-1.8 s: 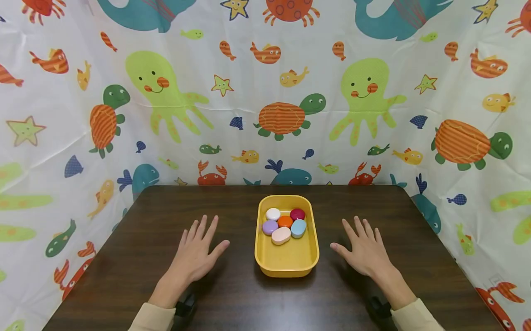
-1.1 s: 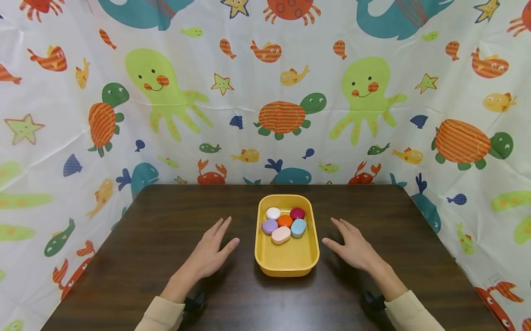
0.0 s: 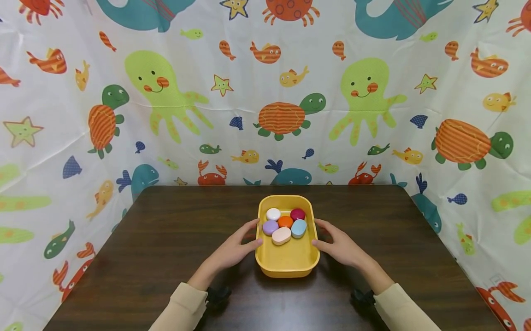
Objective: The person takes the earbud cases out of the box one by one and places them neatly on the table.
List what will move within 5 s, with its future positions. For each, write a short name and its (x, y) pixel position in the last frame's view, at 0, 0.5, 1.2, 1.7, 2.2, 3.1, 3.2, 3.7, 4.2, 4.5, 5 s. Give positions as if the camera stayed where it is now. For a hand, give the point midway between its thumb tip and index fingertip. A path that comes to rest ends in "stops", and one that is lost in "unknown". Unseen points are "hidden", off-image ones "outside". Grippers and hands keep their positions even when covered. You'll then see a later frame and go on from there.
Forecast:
yellow plastic box: (287, 236) (287, 237) (281, 237) (274, 237) (269, 237) (261, 236) (259, 236) (253, 236) (248, 236) (245, 236) (240, 237)
pale pink earbud case: (281, 236) (281, 236) (276, 236) (270, 236) (266, 236) (257, 236) (257, 235) (252, 235) (247, 236) (244, 235) (239, 236)
light blue earbud case: (299, 228) (299, 228) (293, 228) (289, 228) (284, 228) (276, 227) (275, 227) (271, 227) (267, 227) (264, 227) (258, 227)
left hand: (245, 227) (247, 229) (241, 230) (234, 229) (230, 229) (221, 229) (220, 229) (214, 229) (210, 229) (207, 229) (202, 229)
right hand: (295, 228) (294, 229) (287, 229) (282, 229) (278, 228) (269, 227) (268, 227) (262, 227) (257, 226) (255, 227) (250, 227)

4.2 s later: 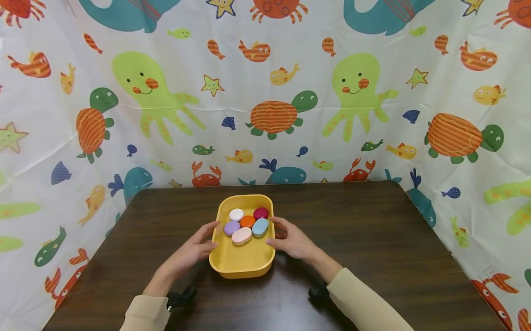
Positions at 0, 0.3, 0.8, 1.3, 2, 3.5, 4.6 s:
right hand: (252, 227) (249, 227) (245, 228) (245, 229) (245, 225) (220, 229) (213, 243)

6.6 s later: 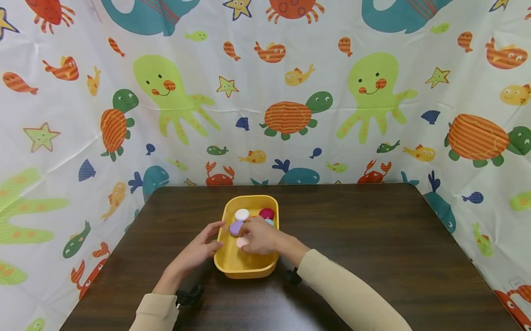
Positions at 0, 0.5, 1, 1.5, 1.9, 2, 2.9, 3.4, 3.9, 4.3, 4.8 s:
pale pink earbud case: (246, 242) (246, 237) (248, 233) (254, 227) (259, 222) (261, 221) (274, 211) (283, 208) (288, 209) (289, 211) (289, 216)
right hand: (225, 242) (226, 238) (228, 234) (234, 228) (239, 223) (241, 222) (254, 213) (263, 209) (267, 209) (269, 212) (269, 216)

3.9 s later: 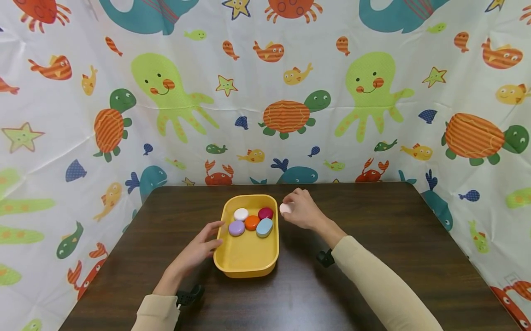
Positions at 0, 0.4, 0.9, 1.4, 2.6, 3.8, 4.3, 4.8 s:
right hand: (267, 208) (268, 211) (269, 215) (269, 217) (268, 207) (251, 213) (243, 217) (237, 222)

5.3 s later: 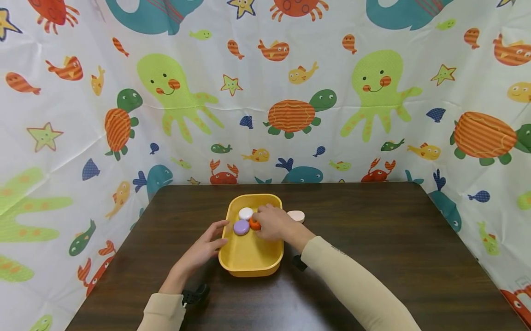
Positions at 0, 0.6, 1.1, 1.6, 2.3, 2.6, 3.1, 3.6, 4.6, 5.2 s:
light blue earbud case: hidden hidden hidden (257, 237) (250, 237) (248, 237) (247, 234) (248, 230) (255, 223) (261, 217)
right hand: (240, 227) (239, 232) (242, 235) (240, 236) (231, 237) (230, 238) (228, 234) (228, 231) (236, 224) (241, 217)

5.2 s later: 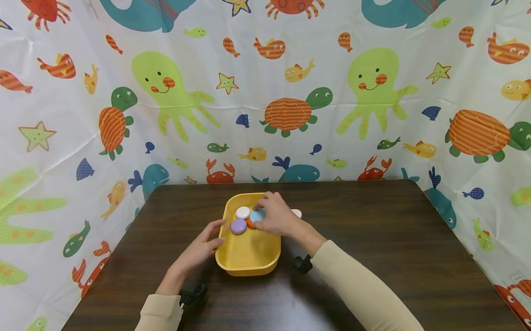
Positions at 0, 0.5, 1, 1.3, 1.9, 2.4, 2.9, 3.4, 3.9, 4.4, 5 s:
light blue earbud case: (258, 216) (267, 211) (275, 208) (281, 205) (290, 204) (297, 203) (306, 204) (310, 209) (309, 213) stops
right hand: (238, 217) (246, 212) (254, 209) (260, 207) (269, 205) (276, 203) (285, 203) (290, 207) (289, 211) (288, 211) (287, 204)

